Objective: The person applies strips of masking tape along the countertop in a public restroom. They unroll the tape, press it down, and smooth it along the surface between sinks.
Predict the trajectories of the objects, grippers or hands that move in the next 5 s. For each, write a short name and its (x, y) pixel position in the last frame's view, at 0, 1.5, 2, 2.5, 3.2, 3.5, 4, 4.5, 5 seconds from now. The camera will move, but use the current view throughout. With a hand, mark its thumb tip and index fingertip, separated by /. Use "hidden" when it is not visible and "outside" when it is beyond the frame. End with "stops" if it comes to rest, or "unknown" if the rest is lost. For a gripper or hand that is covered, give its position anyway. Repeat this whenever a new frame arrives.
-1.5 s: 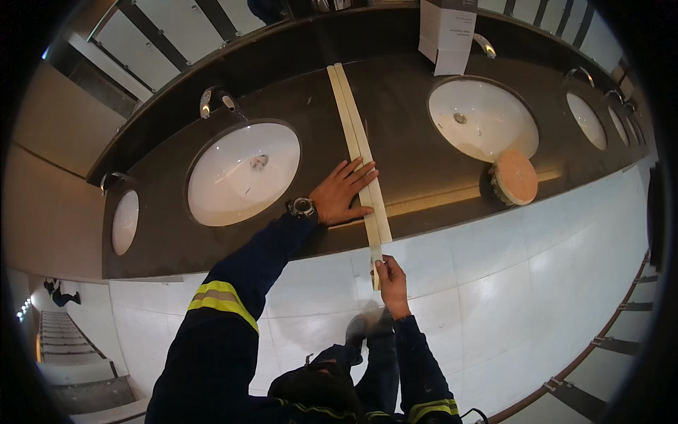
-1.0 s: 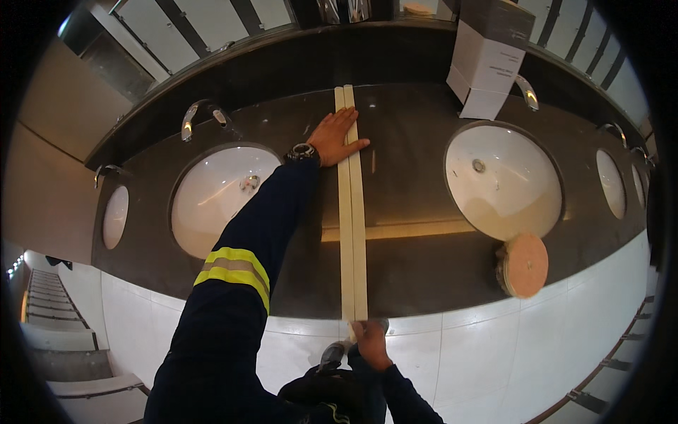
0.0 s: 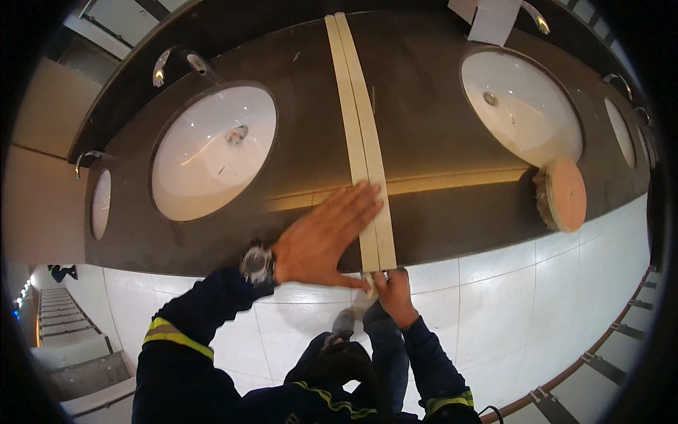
roll of cream masking tape: (370, 285) (363, 271) (357, 273) (367, 294) (362, 270) (362, 243) (356, 268) (365, 293) (365, 282)
left hand: (370, 285)/(381, 202) (361, 248)/(361, 235) (368, 241)/(363, 234) (360, 242)/(356, 239) (359, 238)/(359, 244) (361, 239)/(358, 246) (359, 235)/(355, 241) (361, 239)/(358, 242) (356, 234)/(362, 241)
right hand: (369, 274)/(371, 264) (367, 258)/(367, 247) (356, 278)/(374, 255) (347, 302)/(371, 288) (352, 288)/(378, 272) (350, 264)/(357, 258) (341, 285)/(355, 279) (348, 305)/(372, 290) (349, 291)/(375, 275)

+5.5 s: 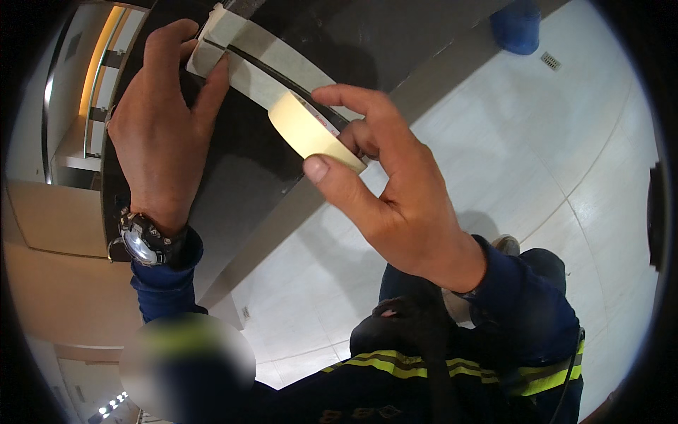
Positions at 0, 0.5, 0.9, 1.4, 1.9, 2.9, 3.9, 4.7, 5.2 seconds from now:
roll of cream masking tape: (316, 135) (358, 156) (374, 172) (369, 155) (364, 168) (358, 165) (357, 165) (365, 162) (366, 162)
left hand: (223, 62)/(195, 24) (220, 64)/(191, 33) (220, 66)/(189, 40) (218, 63)/(187, 43) (220, 69)/(194, 42) (214, 70)/(178, 47) (214, 68)/(178, 45) (233, 74)/outside (221, 71)/outside
right hand: (317, 171)/(322, 95) (355, 161)/(365, 131) (358, 169)/(373, 146) (358, 162)/(368, 138) (345, 147)/(343, 140) (347, 140)/(345, 142) (344, 138)/(343, 141) (350, 135)/(352, 133) (350, 134)/(350, 136)

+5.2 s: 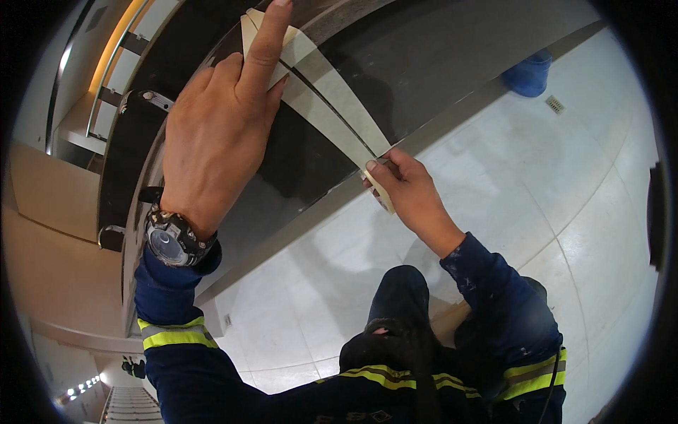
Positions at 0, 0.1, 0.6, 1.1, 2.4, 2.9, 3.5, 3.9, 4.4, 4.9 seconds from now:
roll of cream masking tape: (379, 191) (378, 190) (372, 191) (376, 192) (374, 197) (385, 216) hidden hidden hidden (467, 356)
left hand: (267, 85)/(289, 3) (266, 87)/(290, 7) (310, 175)/(340, 108) (353, 204)/(373, 135) (369, 168)/(392, 125) (364, 162)/(407, 123) (393, 162)/(362, 35) (302, 34)/(291, 21) (288, 9)/(272, 15) (271, 98)/(241, 74)
right hand: (369, 163)/(367, 164) (369, 163)/(367, 165) (362, 166)/(357, 166) (366, 162)/(363, 167) (379, 162)/(369, 164) (379, 201)/(379, 184) (403, 246)/(390, 229) (397, 241)/(383, 229) (409, 257)/(408, 257) (498, 357)/(479, 323)

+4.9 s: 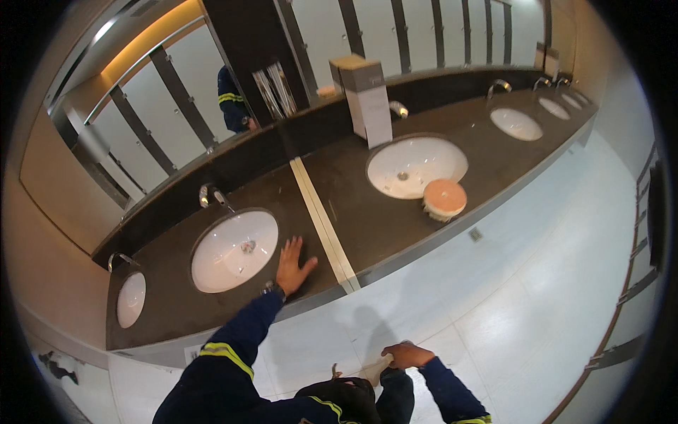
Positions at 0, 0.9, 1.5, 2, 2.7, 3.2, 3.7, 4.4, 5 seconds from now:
roll of cream masking tape: (378, 367) outside outside (238, 290) (298, 221) (335, 198) (310, 189) (309, 179) (305, 182)
left hand: (316, 262)/(299, 238) (425, 377)/(432, 351) outside/(464, 423) (262, 332)/(260, 294) (314, 231)/(317, 201) (338, 196)/(337, 182) (308, 184)/(311, 173) (299, 175)/(311, 164) (292, 180)/(315, 171)
right hand: (392, 366)/(383, 354) outside/(547, 396) outside/(504, 355) (271, 304)/(260, 286) (336, 96)/(337, 99) (300, 144)/(299, 140) (293, 128)/(296, 124) (288, 124)/(292, 119) (286, 129)/(293, 129)

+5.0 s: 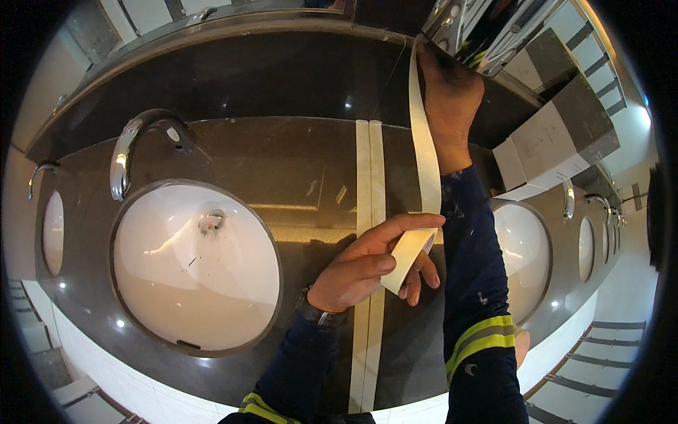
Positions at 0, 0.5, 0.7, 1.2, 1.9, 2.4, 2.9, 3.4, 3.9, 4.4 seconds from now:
left hand: (388, 258)/(433, 215) (384, 263)/(430, 219) (386, 264)/(432, 219) (385, 265)/(428, 209) (385, 261)/(429, 206) (377, 263)/(422, 200) stops
right hand: (419, 48)/(426, 53) (433, 50)/(431, 45) (428, 55)/(430, 53) (430, 58)/(426, 47) (422, 49)/(420, 36) (423, 50)/(425, 47) (429, 41)/(436, 41) (425, 44)/(443, 35) (424, 44)/(438, 37) (423, 48)/(431, 35)

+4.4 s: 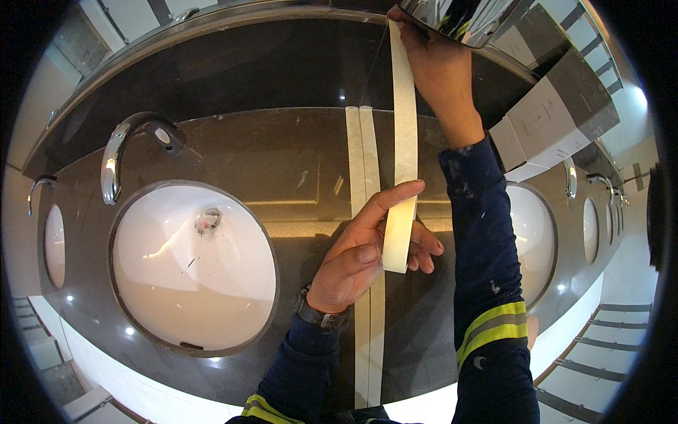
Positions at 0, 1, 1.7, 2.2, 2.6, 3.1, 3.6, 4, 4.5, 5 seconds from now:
roll of cream masking tape: (399, 235) (404, 232) (401, 211) (396, 208) (400, 208) (403, 215) (398, 215) (366, 199) (398, 130) (385, 128)
left hand: (369, 250)/(415, 181) (389, 246)/(415, 177) (412, 234)/(398, 166) (416, 236)/(402, 169) (412, 230)/(421, 188) (412, 226)/(414, 180) (395, 207)/(373, 156) (362, 189)/(339, 143) (316, 176)/(327, 156) (309, 176)/(327, 158)
right hand: (407, 28)/(414, 14) (424, 40)/(429, 33) (392, 52)/(405, 50) (389, 48)/(406, 52) (392, 55)/(411, 55) (387, 132)/(386, 122) (428, 250)/(416, 207) (362, 226)/(375, 206) (399, 127)/(396, 131) (386, 122)/(382, 127)

